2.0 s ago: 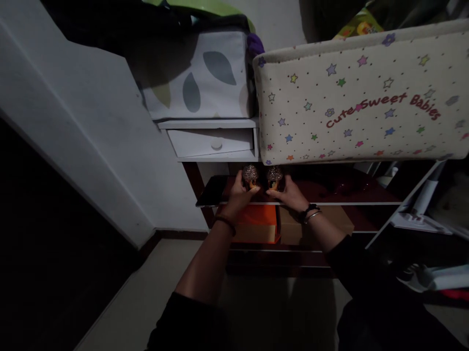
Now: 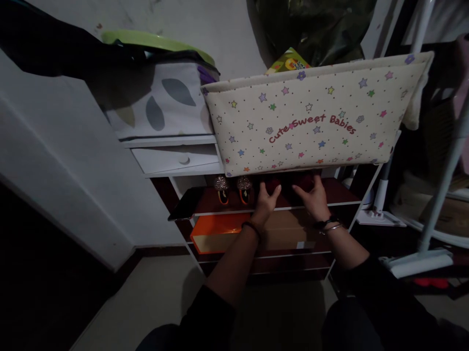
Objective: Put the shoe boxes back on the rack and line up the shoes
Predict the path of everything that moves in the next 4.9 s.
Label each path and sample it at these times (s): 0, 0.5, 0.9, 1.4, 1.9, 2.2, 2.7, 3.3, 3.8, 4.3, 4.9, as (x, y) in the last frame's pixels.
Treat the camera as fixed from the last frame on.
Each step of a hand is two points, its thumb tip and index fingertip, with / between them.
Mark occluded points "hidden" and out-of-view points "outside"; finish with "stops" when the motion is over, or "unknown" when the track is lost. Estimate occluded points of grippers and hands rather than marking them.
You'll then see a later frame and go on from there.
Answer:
dark red shoe: (304, 182) (294, 184) (293, 184) (292, 184) (292, 185) (285, 193) stops
left hand: (281, 184)/(270, 177) (283, 191)/(271, 183) (281, 191)/(271, 184) (282, 191)/(272, 181) (280, 196)/(269, 184) (266, 246)/(261, 227) (253, 283)/(239, 240) outside/(198, 285) (248, 298)/(251, 290) (219, 256)/(222, 256) (202, 248)/(203, 256)
right hand: (293, 185)/(303, 175) (286, 194)/(292, 178) (285, 193)/(291, 176) (286, 193)/(292, 179) (285, 193)/(298, 178) (312, 222)/(319, 207) (281, 278)/(285, 238) (312, 349)/(317, 270) (300, 304)/(294, 263) (288, 221)/(281, 216) (306, 191)/(315, 174)

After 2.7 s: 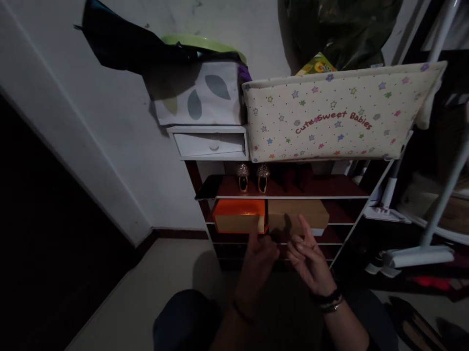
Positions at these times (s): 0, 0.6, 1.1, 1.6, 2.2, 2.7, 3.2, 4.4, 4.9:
brown cardboard shoe box: (298, 216) (298, 216) (298, 216) (298, 216) (298, 216) (298, 216) (298, 216) (297, 218) (314, 233)
left hand: (274, 247)/(259, 218) (256, 305)/(230, 244) (268, 261)/(270, 256) (240, 231)/(242, 231) (226, 222)/(227, 228) (222, 221)/(222, 229) (214, 223)/(213, 234) (214, 222)/(204, 218) (217, 222)/(207, 218)
right hand: (297, 246)/(299, 218) (324, 290)/(329, 238) (312, 266)/(307, 238) (302, 204)/(296, 200) (317, 183)/(326, 169) (266, 200)/(250, 190) (292, 189)/(289, 187) (282, 237)/(276, 219) (313, 262)/(297, 257)

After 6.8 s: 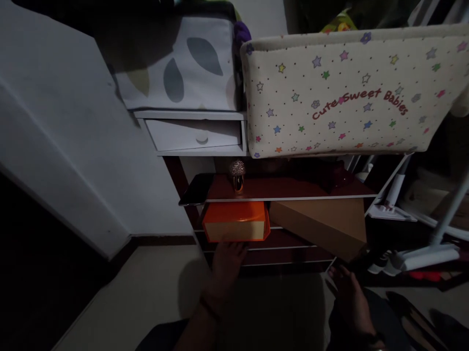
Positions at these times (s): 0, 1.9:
right hand: (351, 271)/(339, 266) (304, 271)/(308, 286)

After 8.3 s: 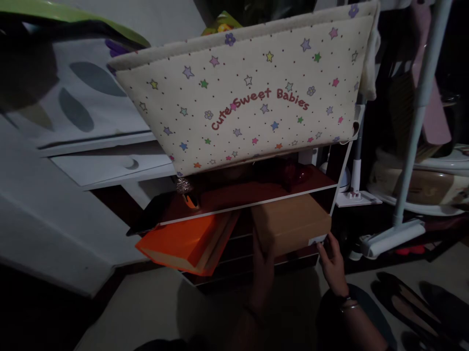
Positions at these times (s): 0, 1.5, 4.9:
brown cardboard shoe box: (291, 224) (302, 221) (292, 221)
orange shoe box: (189, 244) (189, 244) (222, 234)
left hand: (271, 242)/(256, 229) (130, 262)/(114, 260) (188, 244)/(185, 237)
right hand: (318, 245)/(324, 231) (272, 276)/(273, 275) (325, 221)/(328, 213)

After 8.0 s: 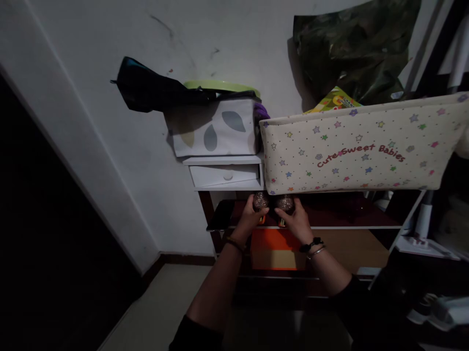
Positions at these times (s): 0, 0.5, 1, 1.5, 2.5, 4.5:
dark red shoe: hidden hidden hidden hidden (348, 202) (308, 205)
dark red shoe: (355, 205) (355, 205) (355, 205) (355, 205) (364, 206) (331, 205)
left hand: (269, 208)/(261, 195) (269, 213)/(258, 195) (264, 215)/(253, 195) (266, 221)/(250, 208) (363, 206)/(339, 194) (321, 211)/(306, 198)
right hand: (276, 209)/(286, 195) (276, 217)/(281, 198) (276, 217)/(281, 199) (307, 225)/(313, 205) (361, 203)/(358, 200) (325, 212)/(329, 194)

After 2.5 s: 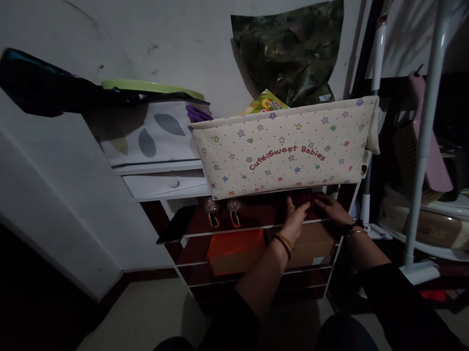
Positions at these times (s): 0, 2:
dark red shoe: (300, 200) (264, 206)
dark red shoe: (317, 202) (286, 204)
left hand: (311, 203)/(294, 192) (273, 212)/(263, 199)
right hand: (313, 200)/(313, 197) (278, 212)/(285, 193)

